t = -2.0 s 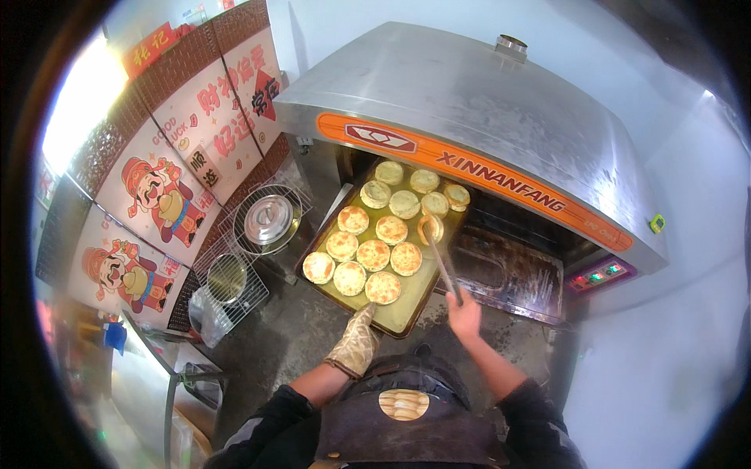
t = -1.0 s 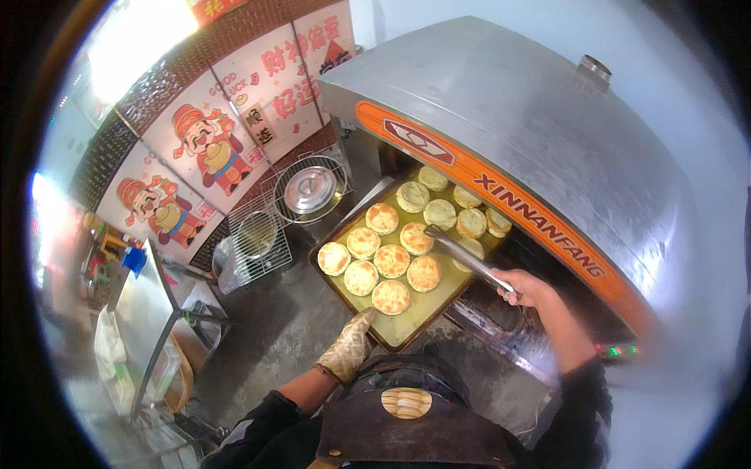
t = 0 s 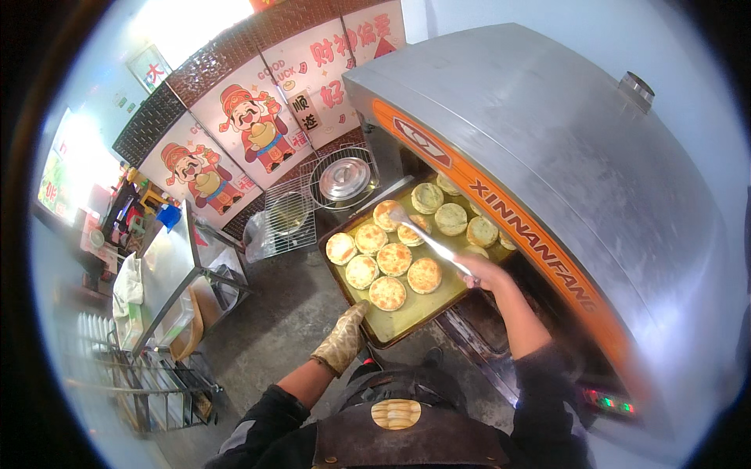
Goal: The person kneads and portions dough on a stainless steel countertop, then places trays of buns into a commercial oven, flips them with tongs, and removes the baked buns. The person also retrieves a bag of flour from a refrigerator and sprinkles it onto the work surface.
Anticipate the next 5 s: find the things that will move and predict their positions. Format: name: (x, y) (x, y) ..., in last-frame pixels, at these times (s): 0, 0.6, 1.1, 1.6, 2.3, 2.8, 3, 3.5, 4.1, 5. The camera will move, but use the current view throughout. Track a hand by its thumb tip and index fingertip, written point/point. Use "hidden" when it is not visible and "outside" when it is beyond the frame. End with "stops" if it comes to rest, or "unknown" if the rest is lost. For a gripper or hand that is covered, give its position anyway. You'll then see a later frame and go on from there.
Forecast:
metal tongs: (434, 245) (423, 236) (475, 279) (435, 328) (465, 303) (430, 302) (437, 296) (405, 255) (439, 285) (456, 333)
round bun: (424, 276) (424, 276) (424, 276) (423, 276) (447, 269) stops
round bun: (394, 259) (394, 259) (394, 259) (394, 259) (394, 259) (394, 259) (395, 257) (394, 248) (410, 262) (410, 260)
left hand: (366, 304)/(376, 300) (369, 303)/(382, 299) (374, 303)/(387, 300) (377, 304)/(388, 298) (377, 304)/(388, 298) (376, 310)/(391, 306) (374, 310)/(389, 308) (373, 309)/(388, 308) (363, 304)/(376, 300) (352, 280)/(362, 277)
right hand: (450, 255)/(456, 268) (445, 261)/(450, 258) (483, 311)/(493, 290) (443, 350)/(437, 360) (471, 346)/(486, 327) (445, 333)/(449, 341) (455, 314)/(455, 324) (430, 266)/(433, 278) (456, 322)/(462, 300) (468, 349)/(470, 355)

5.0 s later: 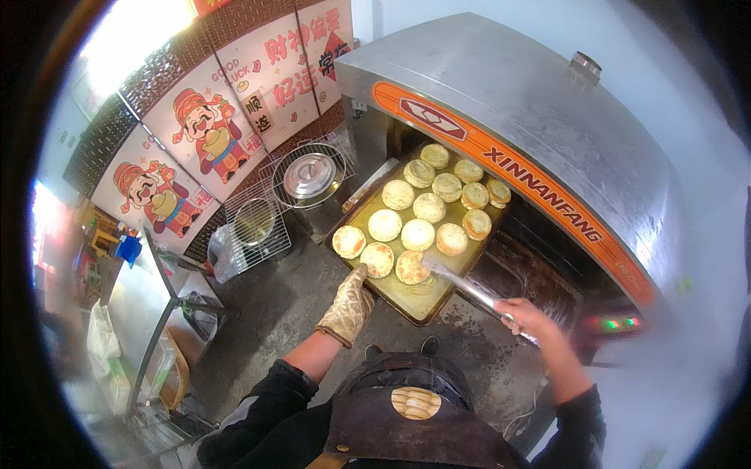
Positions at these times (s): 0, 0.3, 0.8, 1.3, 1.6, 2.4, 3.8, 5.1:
metal tongs: (475, 293) (457, 275) (449, 299) (411, 285) (425, 280) (382, 279) (389, 257) (499, 223)
round bun: (377, 259) (377, 259) (377, 259) (375, 259) (386, 264) (394, 277) stops
left hand: (364, 267)/(369, 263) (362, 266)/(368, 260) (366, 266)/(373, 260) (358, 268)/(367, 262) (358, 265)/(367, 258) (339, 260)/(352, 252) (338, 250)/(349, 245) (350, 244)/(358, 243)
right hand: (493, 303)/(492, 310) (490, 286)/(487, 292) (477, 306)/(473, 314) (438, 303)/(440, 288) (460, 309)/(459, 288) (402, 297)/(404, 311) (417, 296)/(420, 275) (501, 239)/(494, 245)

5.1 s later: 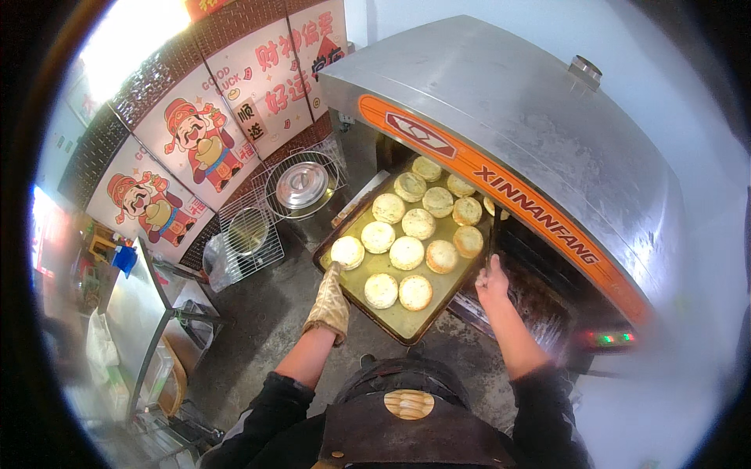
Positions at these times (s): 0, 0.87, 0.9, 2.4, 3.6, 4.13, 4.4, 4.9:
metal tongs: (493, 238) (390, 309) (391, 307) (460, 225) (447, 308) (477, 291) (489, 252) (483, 225)
round bun: (496, 208) (368, 276) (370, 275) (380, 265) stops
round bun: (467, 211) (467, 211) (467, 211) (480, 205) (472, 229) (472, 229) (480, 220) (480, 198)
left hand: (338, 263)/(347, 260) (345, 275)/(357, 272) (347, 276)/(359, 272) (352, 277)/(358, 277) stops
right hand: (494, 255)/(487, 260) (403, 327)/(401, 337) (404, 325)/(401, 335) (455, 242)/(443, 245) (461, 332)/(455, 342) (494, 314)/(483, 327) (496, 267)/(489, 274) (485, 244)/(478, 249)

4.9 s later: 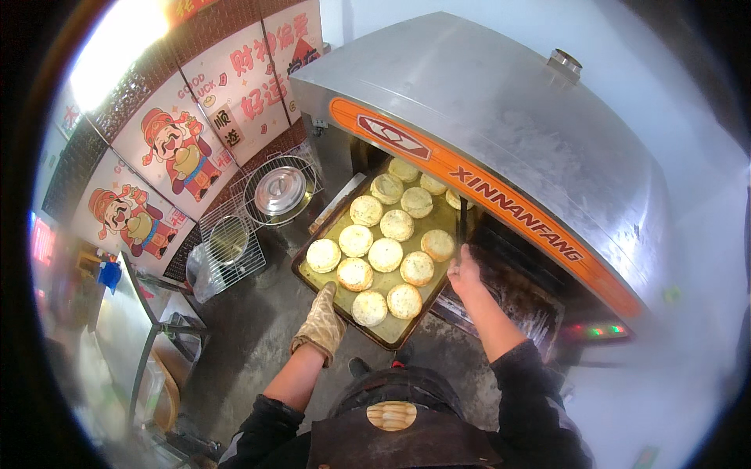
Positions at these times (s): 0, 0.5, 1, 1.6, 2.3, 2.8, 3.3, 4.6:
metal tongs: (462, 225) (453, 214) (446, 203) (420, 186) (420, 179) (436, 240) (416, 325) (372, 349)
oiled baking tray: (388, 246) (389, 248) (391, 248) (394, 244) (397, 238) (401, 239) (411, 237) (424, 233)
round bun: (433, 183) (433, 183) (442, 182) (446, 180) (450, 177) (450, 177) (450, 177) hidden
left hand: (332, 284)/(341, 281) (335, 281)/(344, 278) (339, 280)/(347, 277) (342, 277)/(350, 276) (348, 275)/(358, 273) (361, 288)/(363, 294) (370, 281)/(374, 286) (389, 242)/(391, 246)
right hand: (464, 244)/(458, 250) (458, 236)/(449, 243) (450, 217)/(442, 222) (426, 200)/(421, 209) (426, 190)/(420, 203) (446, 281)/(442, 283) (441, 365)/(450, 349) (330, 367)/(346, 372)

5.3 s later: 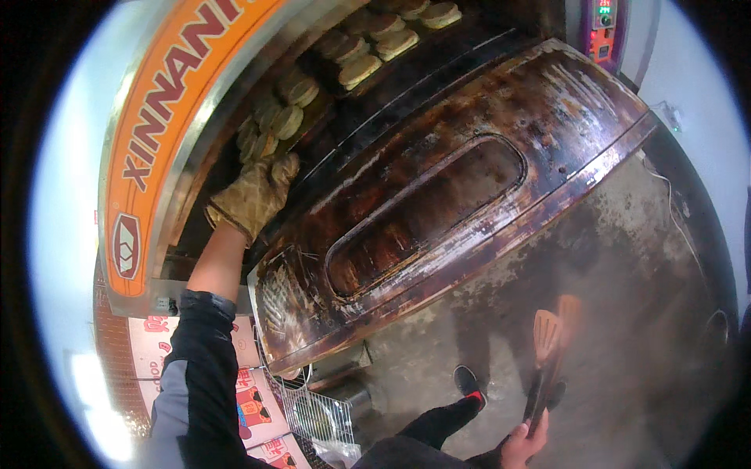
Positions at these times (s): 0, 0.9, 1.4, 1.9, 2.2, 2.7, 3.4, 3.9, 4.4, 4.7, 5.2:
metal tongs: (546, 363) (634, 178) (648, 122) (624, 79) (616, 57) (532, 4) (513, 37) (491, 18) (500, 13) (503, 21) (470, 37)
dark-rimmed baking tray: (385, 45) hidden hidden (446, 99) (458, 102) (473, 107) (492, 66) (485, 66) (474, 93) (465, 92) (460, 97)
golden-topped bun: hidden hidden hidden hidden outside outside (431, 2) (425, 15) (435, 20) (444, 30) (434, 39)
left hand: (271, 153)/(278, 142) (410, 66)/(387, 70) (425, 83)/(400, 90) (497, 121)/(475, 127) (539, 175)/(513, 176) (571, 236)/(543, 229) (626, 204)/(576, 262) (582, 157)/(575, 151) (547, 199)/(538, 198) (523, 210)/(514, 211) (521, 218)/(514, 217)
right hand: (519, 422)/(540, 406) (645, 253)/(654, 242) (682, 188)/(686, 180) (687, 158)/(684, 157) (674, 122)/(675, 134) (552, 20)/(582, 44) (501, 25)/(508, 39) (498, 13)/(514, 25) (513, 4)/(527, 18) (521, 5)/(534, 21) (484, 32)/(497, 47)

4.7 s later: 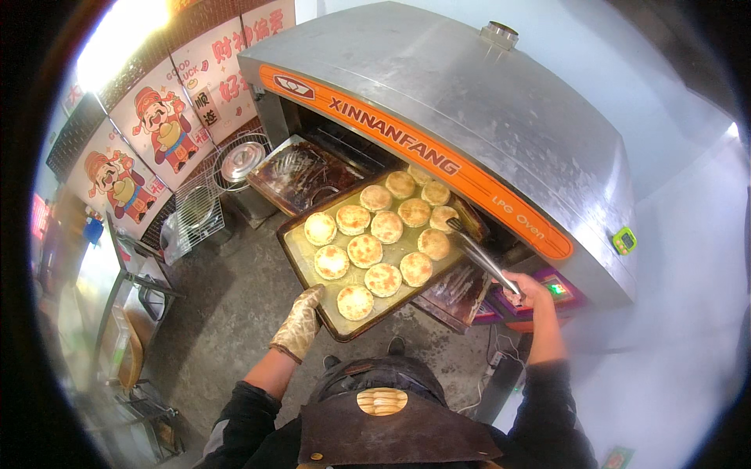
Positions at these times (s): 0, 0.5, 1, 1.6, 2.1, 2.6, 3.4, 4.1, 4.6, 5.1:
metal tongs: (482, 257) (461, 235) (474, 229) (460, 230) (460, 226) (430, 203) (428, 195) (461, 208) (458, 276) (462, 259)
golden-topped bun: (444, 219) (445, 212) (460, 220) stops
golden-topped bun: (433, 244) (433, 244) (433, 244) (433, 244) (433, 244) (433, 244) (433, 244) (433, 244) (421, 238) (434, 228)
right hand: (503, 269)/(493, 281) (467, 245)/(461, 256) (483, 258)/(491, 239) (473, 268)/(486, 253) (467, 249)/(478, 238) (432, 212)/(426, 223) (431, 211)/(427, 219) (471, 244)/(478, 224) (475, 291)/(470, 304) (482, 277)/(479, 289)

